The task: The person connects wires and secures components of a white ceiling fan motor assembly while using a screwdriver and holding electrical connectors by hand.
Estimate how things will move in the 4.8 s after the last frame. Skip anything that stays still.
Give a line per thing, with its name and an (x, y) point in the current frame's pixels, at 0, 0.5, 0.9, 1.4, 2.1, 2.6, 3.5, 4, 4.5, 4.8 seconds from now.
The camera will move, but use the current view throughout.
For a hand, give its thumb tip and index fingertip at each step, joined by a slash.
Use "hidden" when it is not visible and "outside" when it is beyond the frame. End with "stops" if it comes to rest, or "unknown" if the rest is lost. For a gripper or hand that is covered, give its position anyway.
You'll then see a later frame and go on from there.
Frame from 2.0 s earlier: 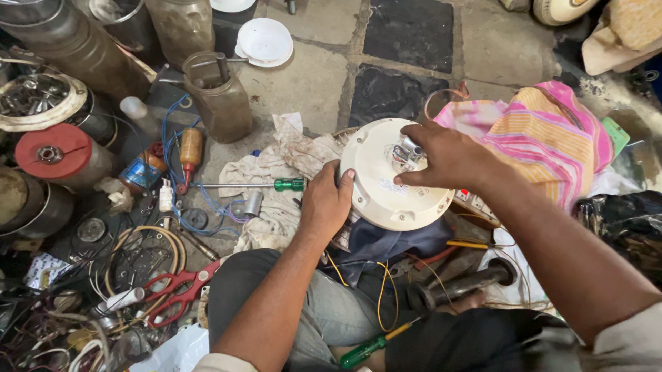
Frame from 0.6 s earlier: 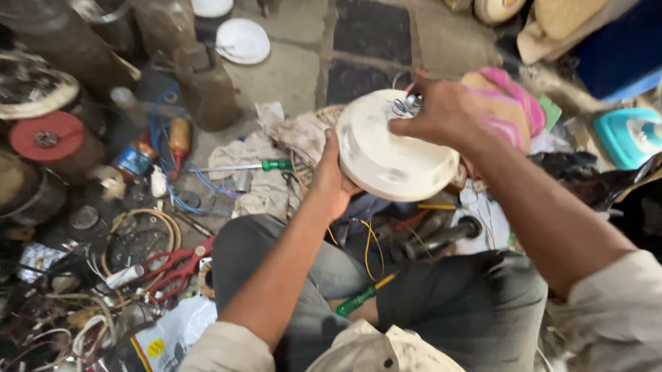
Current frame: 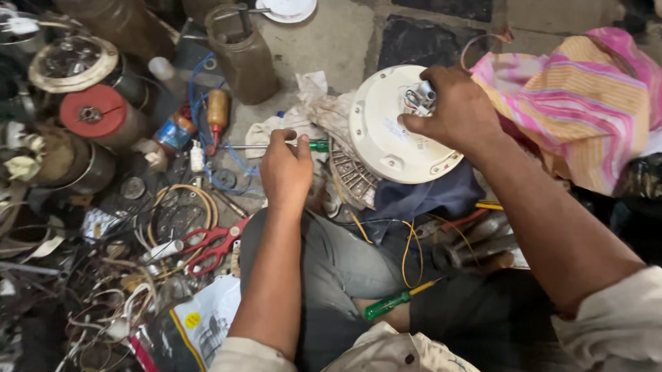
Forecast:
yellow test wire with two probes: (364, 229) (334, 203) (328, 255) (409, 227) (351, 186) (322, 192) (320, 188) (300, 187) (294, 170) (288, 167)
green screwdriver with yellow shaft: (403, 297) (403, 297) (403, 297) (403, 297) (403, 297) (403, 297) (403, 297) (376, 321) (500, 196) (488, 153)
left hand: (313, 136)/(301, 135) (325, 157)/(308, 154) (278, 172)/(292, 174) (362, 193)/(376, 204) (311, 168)/(319, 166) (315, 176)/(313, 177) (279, 161)/(283, 168) (290, 164)/(292, 158) (294, 160)/(294, 148) (291, 155)/(296, 160)
right hand: (406, 120)/(427, 73) (361, 239)/(354, 230) (433, 250)/(426, 238) (440, 257)/(444, 244) (582, 157)/(589, 144) (539, 166)/(542, 158) (467, 210)/(471, 200) (379, 316)/(376, 301) (559, 211)/(549, 202) (541, 174)/(531, 165)

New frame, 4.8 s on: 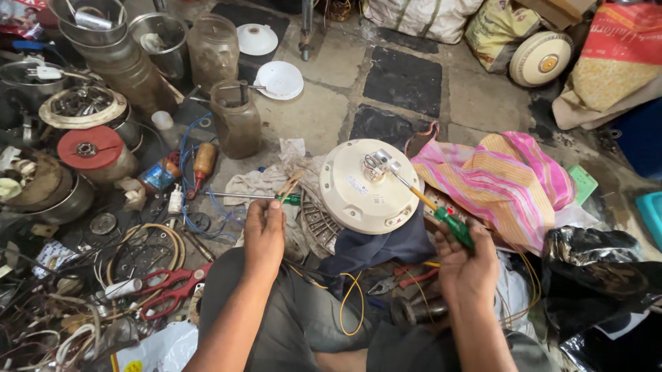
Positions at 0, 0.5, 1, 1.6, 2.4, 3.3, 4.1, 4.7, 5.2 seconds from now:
white ceiling fan motor: (370, 186) (370, 186) (370, 186) (419, 167) (550, 211) (485, 206) (469, 207) stops
yellow test wire with two probes: (277, 205) (275, 201) (296, 200) (390, 174) (457, 195) (455, 200) (446, 200) stops
green screwdriver with yellow shaft: (439, 212) (432, 202) (414, 190) (446, 199) (583, 243) (536, 242) (521, 240) (517, 240) (514, 241)
left hand: (275, 202)/(279, 208) (274, 203)/(276, 196) (295, 202)/(298, 206) (387, 180)/(380, 171) (453, 199)/(441, 193) (456, 203)/(439, 199) (440, 204)/(427, 201) (455, 205)/(435, 199) (456, 209)/(435, 204)
right hand: (479, 229)/(471, 223) (467, 217)/(460, 208) (417, 192)/(415, 195) (459, 198)/(441, 205) (612, 239)/(574, 249) (551, 228)/(525, 239) (534, 227)/(510, 240) (529, 228)/(506, 240) (525, 232)/(504, 243)

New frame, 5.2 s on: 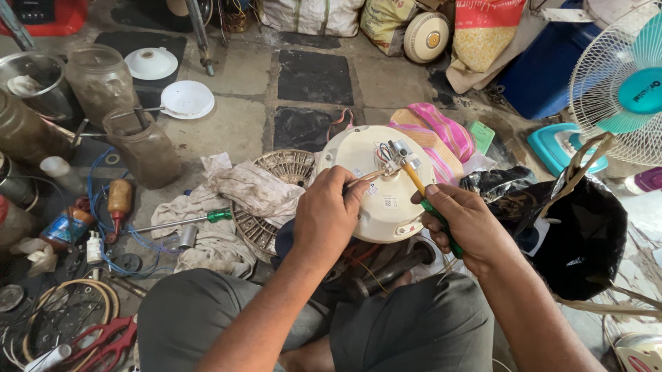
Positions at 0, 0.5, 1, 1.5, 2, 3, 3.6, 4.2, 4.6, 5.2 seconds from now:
white ceiling fan motor: (376, 183) (371, 189) (357, 193) (358, 197) (366, 185) (363, 188) (364, 188) (363, 190) stops
yellow test wire with two probes: (357, 181) (353, 192) (345, 200) (348, 205) (354, 207) (349, 209) stops
green screwdriver with yellow shaft: (426, 200) (416, 201) (402, 207) (404, 212) (404, 221) stops
left hand: (368, 184)/(349, 185) (363, 195)/(346, 197) (349, 206)/(332, 209) (352, 210)/(335, 213) (359, 214)/(341, 216) (358, 214)/(340, 218) (359, 213)/(342, 217) (359, 214)/(340, 219) stops
right hand: (431, 189)/(417, 204) (421, 195)/(410, 209) (409, 205)/(396, 216) (411, 210)/(398, 221) (412, 224)/(396, 227) stops

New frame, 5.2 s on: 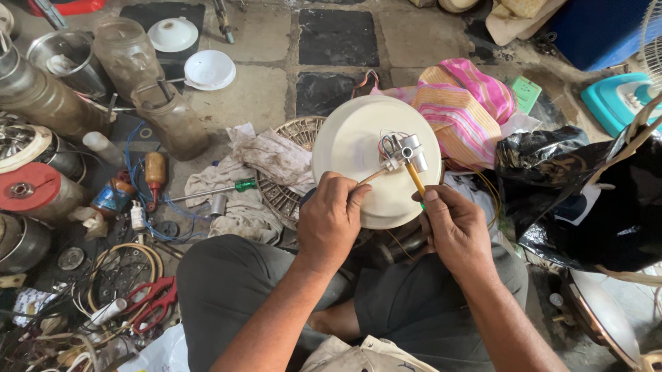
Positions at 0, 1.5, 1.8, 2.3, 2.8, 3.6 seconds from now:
white ceiling fan motor: (376, 161) (373, 170) (375, 164) (374, 172) (326, 157) (305, 162)
yellow test wire with two probes: (365, 181) (365, 180) (331, 171) (250, 185) (317, 228) (317, 228)
green screwdriver with yellow shaft: (422, 193) (417, 193) (420, 195) (411, 196) (372, 163) (346, 173)
left hand: (370, 187)/(352, 191) (365, 187)/(346, 188) (324, 182)/(312, 181) (235, 194)/(258, 198) (251, 159)/(269, 151) (234, 173)/(253, 176)
right hand: (430, 194)/(414, 200) (424, 195)/(410, 201) (428, 191)/(413, 198) (418, 193)/(403, 200) (375, 159)/(366, 170) (354, 180)/(353, 182)

